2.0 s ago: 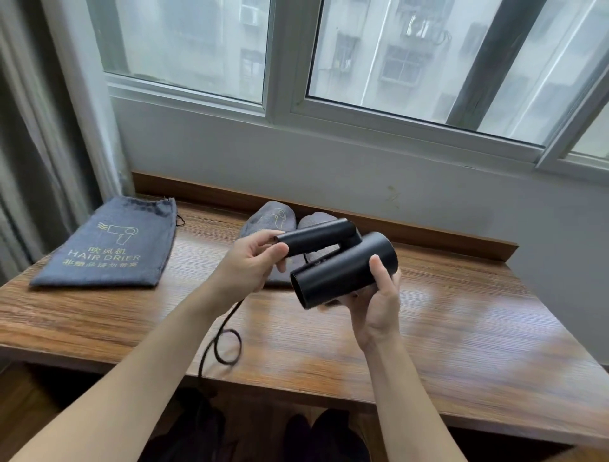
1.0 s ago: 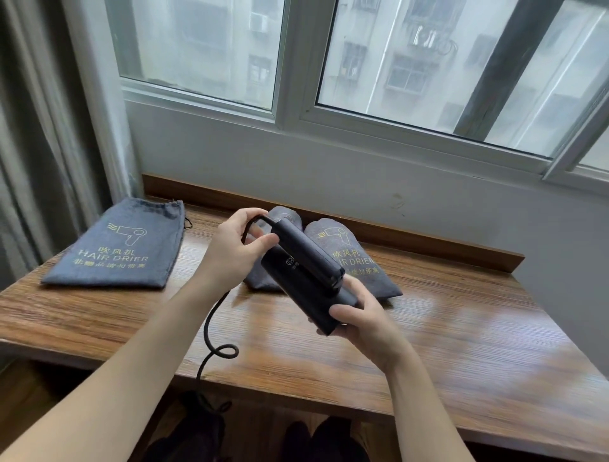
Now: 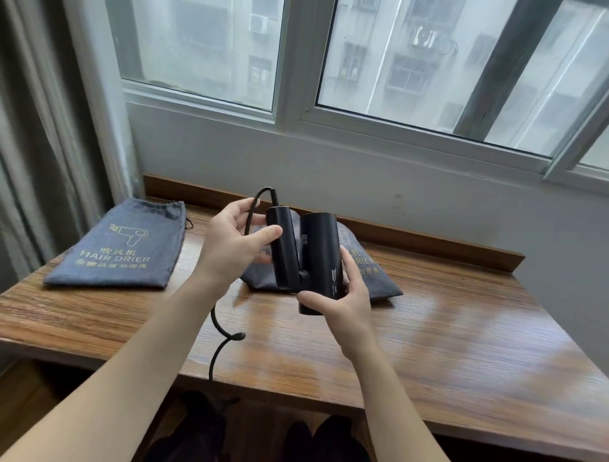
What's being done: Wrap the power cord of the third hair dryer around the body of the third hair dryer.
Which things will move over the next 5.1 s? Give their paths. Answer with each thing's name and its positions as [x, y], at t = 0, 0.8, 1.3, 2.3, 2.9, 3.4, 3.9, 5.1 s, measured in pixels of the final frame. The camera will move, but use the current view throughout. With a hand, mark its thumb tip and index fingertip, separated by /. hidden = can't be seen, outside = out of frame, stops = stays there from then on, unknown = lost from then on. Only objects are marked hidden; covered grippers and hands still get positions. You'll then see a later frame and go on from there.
black folding hair dryer with cord: [312, 259] [319, 237] [311, 239] [302, 243] [312, 234] [306, 226] [311, 232] [315, 234]
left hand: [276, 228]/[262, 204] [272, 254]/[283, 259] [265, 256]/[277, 272] [309, 247]/[309, 233] [296, 252]/[300, 250] [298, 237]/[298, 245] [303, 253]/[307, 253] [290, 252]/[288, 222]
right hand: [296, 297]/[331, 245] [298, 271]/[339, 235] [303, 285]/[334, 226] [289, 287]/[326, 238] [302, 277]/[344, 226] [305, 273]/[345, 220] [308, 266]/[339, 225] [313, 273]/[333, 239]

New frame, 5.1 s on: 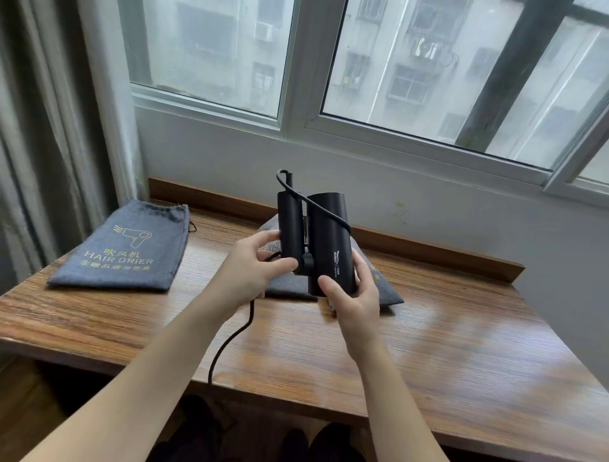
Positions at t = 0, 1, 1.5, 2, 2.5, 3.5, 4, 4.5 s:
black folding hair dryer with cord: [321, 241] [308, 245] [302, 246] [311, 237] [320, 235] [331, 236] [316, 240] [325, 234]
left hand: [296, 258]/[294, 229] [314, 252]/[301, 232] [309, 251]/[292, 231] [321, 257]/[308, 244] [317, 255]/[297, 234] [311, 254]/[295, 231] [308, 255]/[297, 235] [306, 261]/[297, 231]
right hand: [318, 280]/[337, 246] [294, 285]/[321, 242] [304, 279]/[324, 242] [301, 282]/[356, 233] [308, 279]/[357, 232] [320, 276]/[339, 236] [308, 283]/[343, 237] [312, 270]/[357, 226]

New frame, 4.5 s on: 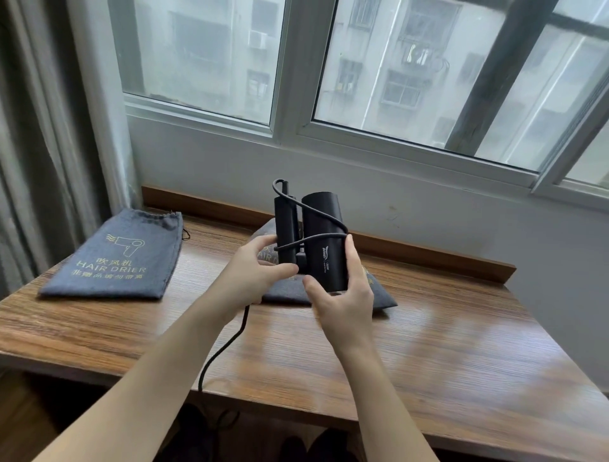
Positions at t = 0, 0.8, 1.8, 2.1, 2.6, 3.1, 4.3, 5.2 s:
black folding hair dryer with cord: [315, 239] [299, 245] [301, 234] [314, 229] [304, 235] [307, 245] [313, 246] [302, 247]
left hand: [297, 266]/[288, 237] [321, 271]/[294, 236] [313, 255]/[288, 227] [308, 252]/[297, 227] [305, 252]/[297, 234] [299, 250]/[296, 248] [298, 257]/[294, 243] [303, 255]/[285, 237]
right hand: [303, 275]/[346, 231] [292, 289]/[323, 245] [305, 268]/[325, 233] [298, 269]/[352, 229] [305, 272]/[336, 230] [299, 286]/[332, 236] [304, 288]/[339, 237] [297, 287]/[324, 241]

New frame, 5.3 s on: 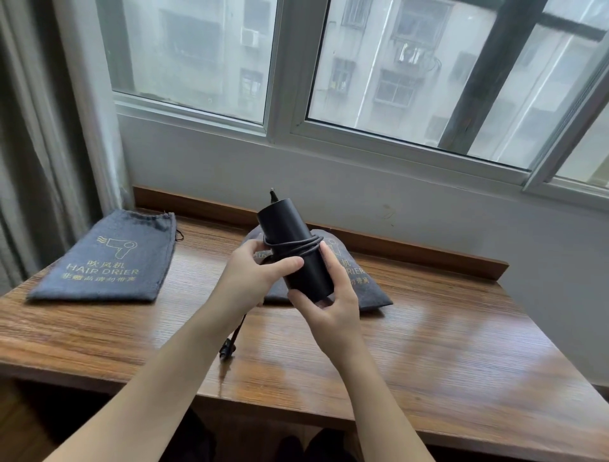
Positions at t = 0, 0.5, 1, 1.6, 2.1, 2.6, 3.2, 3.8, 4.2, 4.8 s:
black folding hair dryer with cord: [295, 248] [295, 246] [307, 243] [314, 240] [313, 245] [303, 247] [317, 251] [325, 253] [315, 258] [302, 261]
left hand: [299, 255]/[282, 240] [301, 258]/[291, 239] [301, 260]/[294, 239] [302, 256]/[291, 236] [307, 260]/[301, 251] [296, 251]/[297, 248] [290, 251]/[285, 232] [287, 264]/[291, 245] [257, 217]/[265, 223] [270, 238]/[275, 213]
right hand: [291, 289]/[319, 241] [300, 275]/[308, 249] [290, 286]/[349, 231] [295, 286]/[351, 232] [309, 284]/[343, 232] [306, 279]/[331, 239] [306, 281]/[342, 239] [309, 277]/[348, 248] [304, 289]/[353, 254] [285, 294]/[329, 244]

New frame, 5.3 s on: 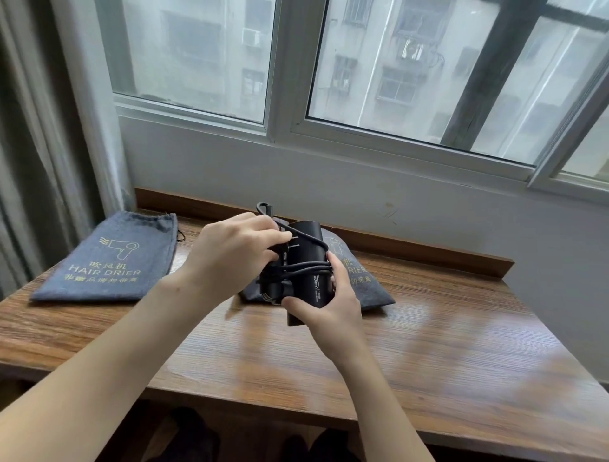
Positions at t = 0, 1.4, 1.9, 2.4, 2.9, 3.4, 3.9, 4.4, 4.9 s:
black folding hair dryer with cord: [300, 270] [294, 324] [291, 325] [290, 325] [291, 325] [288, 324] [289, 324] [284, 322] [283, 323]
left hand: [272, 252]/[288, 239] [285, 319]/[289, 316] [282, 316]/[290, 314] [281, 319]/[282, 315] [291, 326]/[290, 317] [282, 315]/[284, 302] [286, 317]/[289, 315] [284, 319]/[274, 296] [274, 322]/[274, 303]
right hand: [285, 301]/[321, 249] [288, 328]/[318, 297] [293, 319]/[312, 299] [295, 329]/[294, 320] [298, 324]/[300, 314] [293, 316]/[298, 305] [281, 323]/[294, 293] [268, 324]/[300, 288] [270, 322]/[298, 298]

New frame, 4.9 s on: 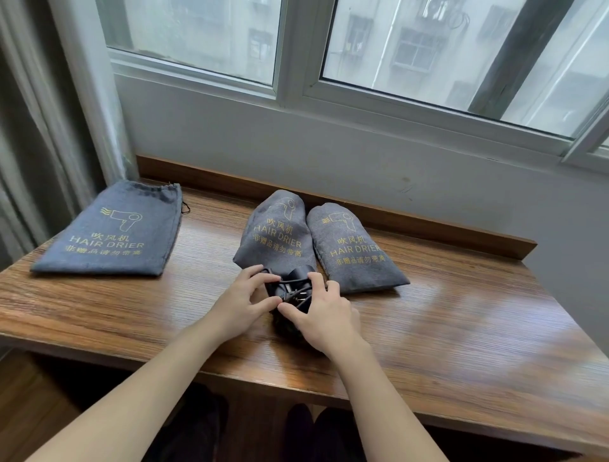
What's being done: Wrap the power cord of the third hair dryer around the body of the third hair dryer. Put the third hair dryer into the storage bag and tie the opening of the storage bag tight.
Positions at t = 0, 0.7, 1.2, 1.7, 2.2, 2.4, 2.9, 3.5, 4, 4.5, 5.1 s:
black folding hair dryer with cord: [293, 302] [298, 304] [292, 309] [293, 301] [294, 303] [293, 302] [292, 303] [302, 307] [278, 323] [252, 327] [256, 334]
gray drawstring storage bag: [116, 230] [116, 230] [116, 230] [116, 230] [160, 272] [133, 293] [136, 298] [151, 301] [144, 302] [182, 279] [185, 275]
left hand: [283, 301]/[283, 281] [303, 293]/[305, 291] [300, 294]/[299, 294] [212, 271]/[180, 245] [209, 298]/[198, 260] [181, 307]/[180, 290] [218, 319]/[216, 284] [212, 266]/[241, 257] [244, 260]/[248, 247] [259, 277]/[264, 261] [271, 278]/[275, 264]
right hand: [280, 301]/[308, 276] [308, 285]/[326, 285] [294, 291]/[305, 266] [281, 306]/[304, 268] [281, 305]/[305, 268] [279, 307]/[304, 268] [278, 330]/[305, 269] [286, 333]/[316, 277] [269, 370]/[286, 280] [247, 379]/[265, 292] [273, 372]/[272, 289]

